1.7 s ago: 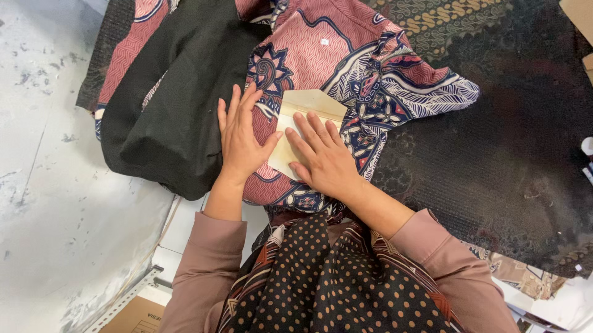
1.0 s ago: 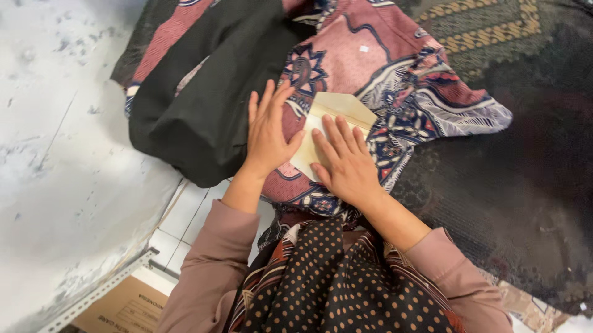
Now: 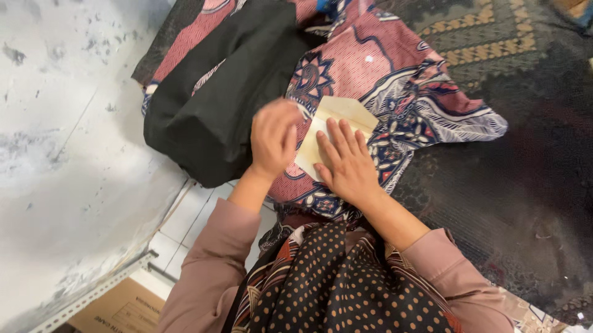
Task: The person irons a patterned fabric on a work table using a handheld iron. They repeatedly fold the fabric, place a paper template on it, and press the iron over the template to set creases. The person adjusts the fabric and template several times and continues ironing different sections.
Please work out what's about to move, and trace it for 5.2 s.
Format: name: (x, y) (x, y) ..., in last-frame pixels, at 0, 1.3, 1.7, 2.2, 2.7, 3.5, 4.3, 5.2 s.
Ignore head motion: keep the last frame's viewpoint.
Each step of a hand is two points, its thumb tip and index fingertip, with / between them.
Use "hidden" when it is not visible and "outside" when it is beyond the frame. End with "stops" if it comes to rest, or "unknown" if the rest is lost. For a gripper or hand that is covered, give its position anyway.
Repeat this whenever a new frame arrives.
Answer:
left hand: (294, 126)/(298, 112) (334, 153)/(339, 125) (332, 148)/(331, 123) (335, 150)/(329, 125) (342, 151)/(333, 124) (347, 154)/(336, 123) (349, 149)/(341, 123) (349, 149)/(341, 121)
right hand: (318, 166)/(321, 132) (531, 168)/(549, 161) outside outside unknown

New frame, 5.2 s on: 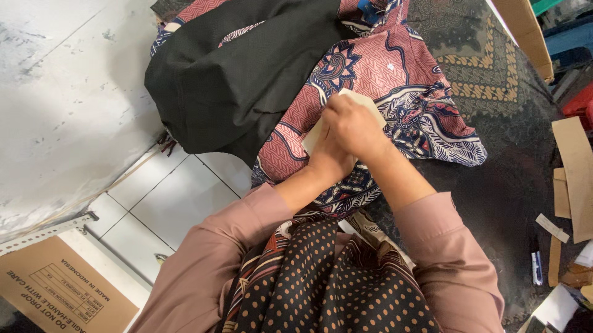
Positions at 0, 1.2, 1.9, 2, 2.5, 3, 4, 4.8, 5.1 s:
cream paper pocket template: (345, 128) (345, 128) (345, 128) (332, 142) (445, 248) (488, 270) (489, 286) (432, 236) (437, 219)
small batik fabric pocket piece: hidden hidden hidden hidden (340, 143) (402, 200) (422, 232) (428, 210) (429, 210)
round white tailor's chalk: hidden (380, 131) (470, 203) (494, 220) (495, 231) stops
left hand: (356, 145)/(355, 117) (358, 143)/(369, 118) (353, 161)/(356, 129) (352, 165)/(358, 142) (416, 180)/(422, 170) (416, 182)/(421, 178) (412, 215)/(418, 213) (456, 178)/(452, 173) (450, 181)/(450, 175)
right hand: (331, 125)/(328, 116) (388, 126)/(393, 126) (479, 202)/(480, 198) (501, 217)/(512, 214) (467, 252)/(489, 235) (478, 264)/(511, 264) (463, 301)/(473, 290) (401, 256)/(413, 243) (400, 245)/(416, 230)

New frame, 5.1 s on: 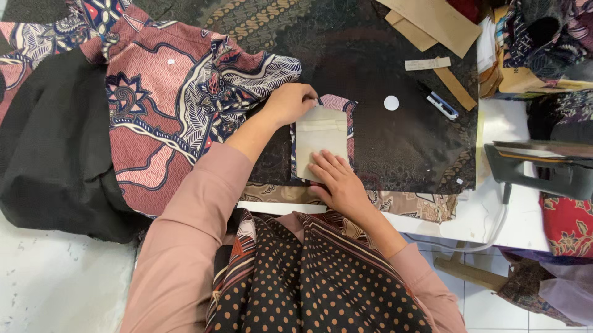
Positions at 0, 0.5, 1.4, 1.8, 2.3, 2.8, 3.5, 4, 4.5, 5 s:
cream paper pocket template: (322, 142) (349, 152) (329, 135) (324, 153) (319, 153) hidden hidden hidden hidden hidden
small batik fabric pocket piece: (322, 137) (321, 139) (327, 136) (326, 140) (326, 140) (344, 134) (323, 152) (333, 154) (331, 165) (330, 160)
left hand: (314, 102)/(314, 96) (301, 95)/(302, 85) (325, 99)/(324, 97) (319, 140)/(320, 134) (311, 121)/(307, 115) (342, 153)/(334, 112) (304, 132)/(305, 109) (298, 122)/(306, 120) (300, 126)/(303, 124) (298, 124)/(302, 123)
right hand: (315, 187)/(313, 165) (364, 173)/(377, 159) (306, 173)/(320, 140) (314, 169)/(328, 132) (319, 164)/(331, 135) (352, 143)/(349, 129) (373, 130)/(371, 124) (385, 129)/(381, 126) (388, 138)/(382, 135) (386, 139)/(379, 134)

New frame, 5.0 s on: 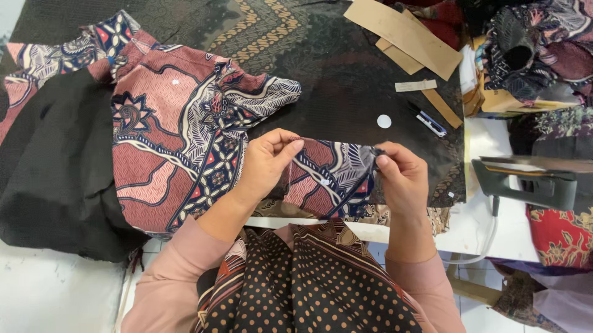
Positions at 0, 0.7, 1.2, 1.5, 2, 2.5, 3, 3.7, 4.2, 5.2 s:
small batik fabric pocket piece: (331, 178) (333, 180) (345, 184) (332, 187) (334, 170) (333, 165) (335, 174) (340, 182) (327, 166) (335, 180)
left hand: (300, 146)/(303, 145) (307, 151)/(310, 145) (312, 161)/(316, 157) (301, 154)/(305, 151) (307, 152)/(308, 149) (305, 154)/(304, 155) (310, 161)/(303, 161) (332, 160)/(331, 156) (320, 157)/(324, 152) (313, 145)/(319, 146)
right hand: (382, 157)/(375, 153) (376, 163)/(375, 162) (388, 159)/(386, 157) (384, 169)/(375, 162) (369, 162)/(364, 160) (358, 170)/(354, 166) (374, 156)/(377, 143) (361, 161)/(365, 154) (342, 161)/(345, 156) (375, 157)/(376, 154)

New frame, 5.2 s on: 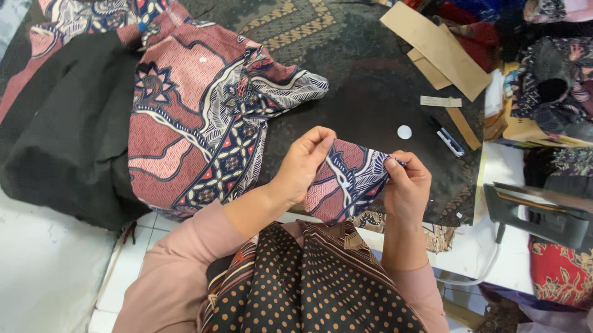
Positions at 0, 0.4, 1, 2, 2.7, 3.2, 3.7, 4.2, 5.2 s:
cream paper pocket template: hidden hidden hidden (339, 171) (342, 156) (342, 156) (342, 157) (342, 157) (343, 147)
small batik fabric pocket piece: (347, 179) (347, 180) (347, 195) (338, 160) (345, 140) stops
left hand: (332, 140)/(337, 141) (328, 141)/(337, 143) (338, 161)/(343, 159) (321, 157)/(325, 150) (334, 168)/(340, 147) (335, 168)/(338, 145) (336, 167)/(338, 144) (336, 167)/(337, 144) (334, 173)/(344, 156)
right hand: (391, 161)/(393, 159) (390, 162)/(393, 161) (406, 165)/(403, 147) (352, 147)/(349, 135) (342, 179)/(347, 163) (346, 171)/(360, 147) (346, 171)/(360, 146) (344, 170)/(359, 147) (351, 170)/(363, 151)

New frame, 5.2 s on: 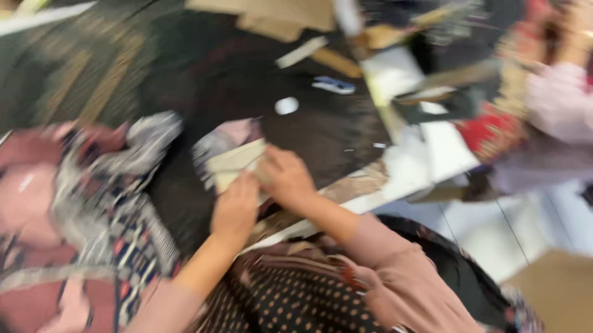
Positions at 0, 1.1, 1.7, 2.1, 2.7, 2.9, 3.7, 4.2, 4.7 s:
cream paper pocket template: (241, 168) (237, 168) (242, 173) (242, 170) (243, 170) (245, 173) (243, 174) (244, 178) (242, 180)
small batik fabric pocket piece: (233, 159) (238, 167) (239, 174) (241, 172) (241, 173) (243, 175) (244, 174) (244, 178) (242, 180)
dark gray clothes iron: (445, 102) (445, 102) (445, 102) (445, 102) (307, 137) (292, 143) (288, 141) (293, 151) (263, 148)
left hand: (249, 197)/(248, 176) (245, 170)/(245, 150) (247, 174)/(246, 156) (254, 181)/(248, 154) (254, 183)/(248, 150) (252, 181)/(243, 150) (221, 135)/(218, 131) (222, 160)/(222, 145) (192, 161)/(189, 149)
right hand: (263, 184)/(260, 162) (244, 130)/(241, 125) (297, 125)/(296, 106) (461, 125)/(485, 126) (269, 126)/(292, 114) (250, 131)/(274, 120) (248, 137)/(270, 126) (253, 144)/(275, 131) (222, 146)/(241, 132)

